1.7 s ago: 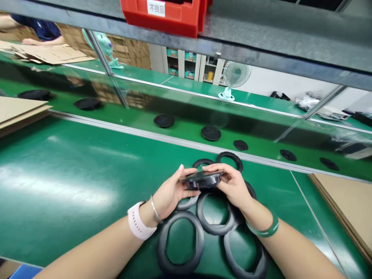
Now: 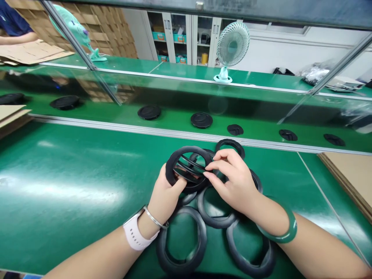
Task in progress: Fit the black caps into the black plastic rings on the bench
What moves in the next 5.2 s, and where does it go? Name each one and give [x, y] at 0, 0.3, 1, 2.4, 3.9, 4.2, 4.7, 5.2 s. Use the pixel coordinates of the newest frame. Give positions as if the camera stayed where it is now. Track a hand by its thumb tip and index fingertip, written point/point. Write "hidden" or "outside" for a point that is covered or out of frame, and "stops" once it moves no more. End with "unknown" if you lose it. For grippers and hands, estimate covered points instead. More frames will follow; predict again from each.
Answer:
black ring with fitted slatted cap: [189, 169] [191, 171] [195, 191] [200, 188] [196, 179] [196, 181] [196, 177] [198, 171]
left hand: [187, 173]/[182, 161] [190, 178]/[183, 165] [198, 179]/[192, 183] [195, 182]/[191, 183] [202, 189]/[201, 179] [200, 186]/[200, 175] [204, 186]/[203, 174] [183, 169]/[197, 167]
right hand: [210, 171]/[208, 170] [208, 173]/[205, 173] [215, 184]/[204, 190] [210, 182]/[210, 188] [211, 186]/[206, 194] [209, 188]/[206, 195] [209, 183]/[204, 190] [210, 181]/[202, 185]

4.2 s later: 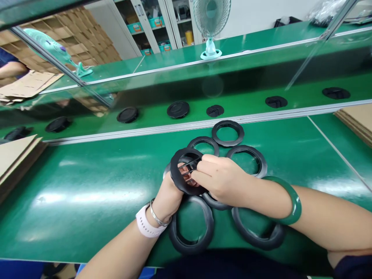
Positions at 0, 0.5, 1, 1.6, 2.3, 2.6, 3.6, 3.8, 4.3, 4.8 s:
black ring with fitted slatted cap: [189, 171] [189, 167] [188, 161] [185, 162] [184, 162] [186, 169] [193, 182] [189, 176] [190, 168] [185, 160]
left hand: [196, 175]/[196, 164] [199, 174]/[197, 162] [171, 163]/[190, 158] [166, 156]/[188, 153] [167, 157]/[188, 152] [163, 159]/[190, 157] [198, 179]/[194, 183] [194, 175]/[193, 173] [171, 164]/[188, 159] [170, 160]/[185, 154]
right hand: [201, 176]/[201, 183] [200, 171]/[200, 179] [199, 169]/[194, 174] [194, 157]/[192, 145] [197, 153]/[192, 142] [196, 162]/[193, 164] [205, 179]/[207, 187] [204, 170]/[200, 179] [205, 165]/[196, 169] [203, 147]/[198, 138]

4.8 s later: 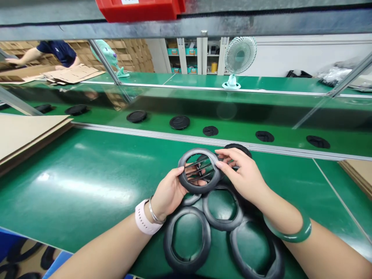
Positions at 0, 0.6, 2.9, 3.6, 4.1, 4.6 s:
left hand: [186, 167]/[199, 164] [192, 168]/[200, 170] [142, 156]/[144, 154] [151, 155]/[154, 158] stops
right hand: [218, 163]/[216, 154] [212, 169]/[207, 161] unknown

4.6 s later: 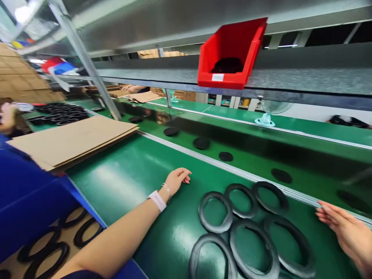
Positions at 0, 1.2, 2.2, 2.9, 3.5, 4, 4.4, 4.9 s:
black plastic ring: [215, 212] [215, 212] [217, 181] [241, 209] [239, 209] [240, 209] [244, 211] [245, 214]
black round cap: [226, 157] [223, 155] [276, 187] [252, 205] [249, 207] [250, 208] [248, 211] [248, 214]
left hand: [191, 171]/[191, 174] [202, 188]/[204, 188] [214, 194]/[212, 191] [244, 230]/[237, 203] [242, 231]/[232, 207] [241, 230]/[230, 210] [243, 232]/[232, 209] [244, 234]/[232, 198]
right hand: [324, 202]/[319, 205] [224, 155]/[224, 153] [273, 186]/[274, 185] [256, 213]/[250, 212] [252, 214]/[248, 219] [250, 213]/[247, 216] [252, 218]/[242, 205] [249, 204]/[250, 200]

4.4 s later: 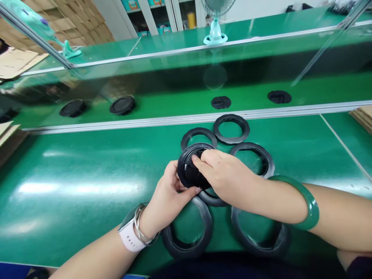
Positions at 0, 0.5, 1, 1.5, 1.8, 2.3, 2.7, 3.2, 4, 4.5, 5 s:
black plastic ring: [198, 167] [194, 174] [189, 176] [152, 148] [134, 69] [160, 89] stops
black round cap: [198, 167] [192, 179] [186, 181] [145, 149] [132, 68] [160, 88] stops
black plastic ring: [199, 141] [199, 141] [199, 141] [199, 141] [199, 141] [199, 141] [200, 154] [198, 157] [198, 159] stops
black round cap: [221, 102] [221, 102] [221, 102] [221, 102] [221, 102] [208, 98] [232, 114] [200, 150] [201, 155] [201, 158] [201, 161]
left hand: [201, 187]/[188, 169] [199, 193]/[182, 159] [186, 173]/[183, 162] [154, 148]/[157, 139] [150, 93]/[146, 85] [182, 162]/[198, 153] [194, 167]/[191, 159] [203, 176]/[194, 156] [202, 177]/[190, 163] [202, 178]/[190, 163] [206, 180]/[191, 164]
right hand: [206, 170]/[194, 161] [200, 157]/[201, 152] [195, 178]/[194, 157] [180, 129]/[181, 126] [212, 102]/[210, 100] [209, 102]/[208, 102] [217, 125]/[216, 124] [208, 155]/[206, 161] [204, 161]/[200, 159] [207, 166]/[194, 152] [205, 168]/[193, 152]

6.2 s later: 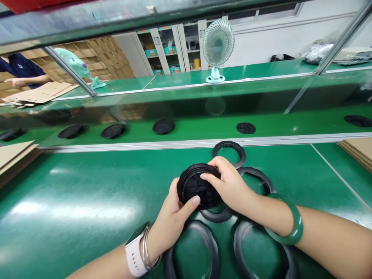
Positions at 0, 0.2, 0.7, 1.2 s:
left hand: [197, 195]/[191, 179] [194, 193]/[191, 181] [193, 193]/[192, 186] [195, 194]/[194, 178]
right hand: [204, 173]/[208, 174] [203, 175]/[208, 174] [202, 192]/[200, 177] [206, 167]/[205, 164]

